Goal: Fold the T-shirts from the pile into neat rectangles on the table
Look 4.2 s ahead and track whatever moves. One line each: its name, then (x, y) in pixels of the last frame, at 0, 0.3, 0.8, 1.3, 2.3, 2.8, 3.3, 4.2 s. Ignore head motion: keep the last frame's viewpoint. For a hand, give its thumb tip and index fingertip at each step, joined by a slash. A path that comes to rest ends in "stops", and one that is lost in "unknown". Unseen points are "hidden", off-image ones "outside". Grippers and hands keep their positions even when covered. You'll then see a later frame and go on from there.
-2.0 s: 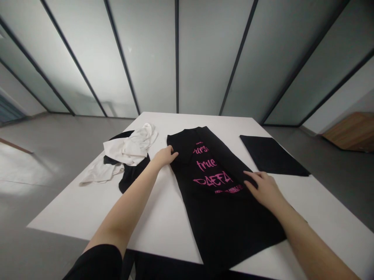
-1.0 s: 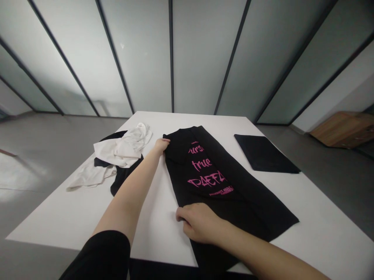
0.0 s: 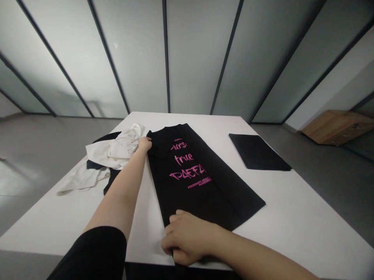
black T-shirt with pink lettering: (192, 175) (192, 176) (190, 175) (190, 173) (198, 172) (198, 172) (201, 166) (196, 164)
left hand: (151, 145)/(152, 140) (151, 142)/(151, 137) (150, 145)/(152, 143) (151, 139)/(150, 138) (175, 142)/(178, 141) (184, 150)/(178, 143) (184, 146)/(179, 140) (183, 149)/(178, 143)
right hand: (173, 256)/(171, 254) (179, 265)/(176, 261) (179, 254)/(178, 260) (211, 230)/(210, 221) (220, 210)/(219, 205) (205, 178)/(204, 181) (180, 194)/(179, 177) (186, 221)/(181, 191)

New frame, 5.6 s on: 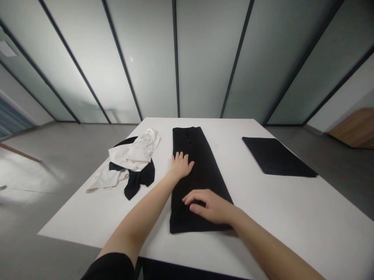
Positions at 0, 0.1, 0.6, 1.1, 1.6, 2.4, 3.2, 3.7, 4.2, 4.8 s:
black T-shirt with pink lettering: (196, 174) (198, 175) (198, 176) (198, 175) (199, 177) (195, 194) (195, 196) (197, 206) (201, 204) (199, 201)
left hand: (192, 162)/(187, 155) (194, 164)/(188, 156) (195, 167)/(188, 157) (194, 166)/(189, 158) (195, 167)/(189, 158) (197, 159)/(188, 155) (198, 167)/(193, 157) (204, 182)/(201, 169) (201, 182)/(199, 176) (202, 183)/(198, 180)
right hand: (190, 208)/(184, 207) (203, 184)/(198, 181) (217, 187)/(211, 178) (197, 215)/(190, 202) (192, 223)/(188, 223) (205, 179)/(201, 178) (212, 198)/(206, 190) (217, 224)/(207, 218) (190, 159)/(183, 157) (182, 147)/(186, 141)

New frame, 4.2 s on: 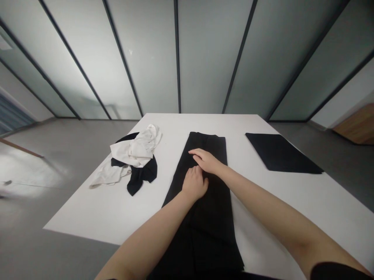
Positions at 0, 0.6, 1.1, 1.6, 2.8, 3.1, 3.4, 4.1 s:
black T-shirt with pink lettering: (205, 201) (202, 197) (202, 198) (203, 199) (204, 194) (204, 186) (200, 182) (200, 190)
left hand: (205, 178)/(202, 172) (205, 179)/(201, 176) (206, 180)/(201, 177) (206, 179)/(202, 176) (209, 179)/(204, 172) (209, 168)/(204, 158) (194, 154)/(198, 156) (187, 163)/(186, 162)
right hand: (194, 156)/(186, 154) (185, 143)/(188, 137) (188, 140)/(193, 135) (207, 138)/(207, 133) (202, 132)/(204, 132) (204, 114)/(206, 112) (199, 127)/(201, 127) (211, 181)/(210, 175)

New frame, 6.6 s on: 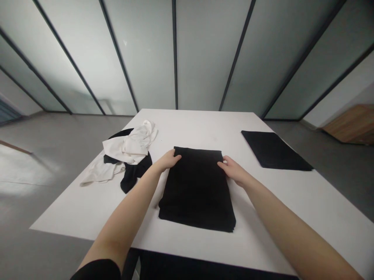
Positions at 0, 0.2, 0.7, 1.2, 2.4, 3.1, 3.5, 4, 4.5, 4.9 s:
black T-shirt with pink lettering: (198, 187) (199, 162) (200, 159) (201, 160) (201, 159) (202, 159) (206, 181) (208, 185) stops
left hand: (182, 156)/(180, 154) (180, 142)/(176, 140) (185, 165)/(179, 158) (186, 166)/(180, 156) (185, 153)/(186, 148) (185, 158)/(180, 147) (186, 180)/(186, 173) (187, 159)/(180, 150) (185, 154)/(183, 146) (184, 151)/(182, 145)
right hand: (215, 163)/(216, 162) (218, 146)/(221, 143) (219, 168)/(221, 161) (220, 169)/(221, 161) (217, 156)/(218, 150) (215, 161)/(220, 151) (224, 179)/(220, 177) (218, 158)/(223, 151) (222, 155)/(219, 150) (217, 152)/(216, 148)

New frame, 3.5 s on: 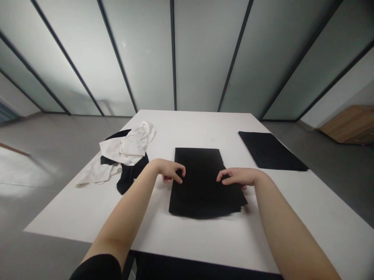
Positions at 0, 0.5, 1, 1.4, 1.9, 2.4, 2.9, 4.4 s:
left hand: (182, 181)/(183, 174) (184, 159)/(177, 151) (181, 155)/(180, 147) (181, 152)/(179, 146) (179, 153)/(179, 143) (179, 151)/(179, 146) (191, 153)/(192, 145) (202, 170)/(197, 157)
right hand: (220, 180)/(217, 178) (215, 159)/(220, 151) (219, 156)/(216, 150) (213, 153)/(213, 149) (216, 154)/(214, 147) (213, 151)/(213, 144) (205, 151)/(200, 144) (209, 169)/(211, 158)

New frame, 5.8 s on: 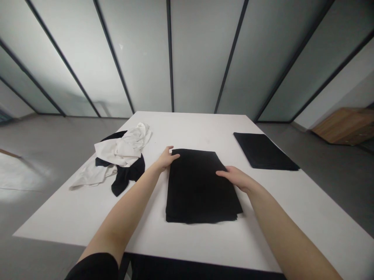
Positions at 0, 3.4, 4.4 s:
black T-shirt with pink lettering: (200, 186) (265, 152) (265, 152)
white T-shirt: (124, 146) hidden (192, 159)
right hand: (214, 171)/(214, 173) (224, 159)/(227, 161) (225, 161)/(227, 156)

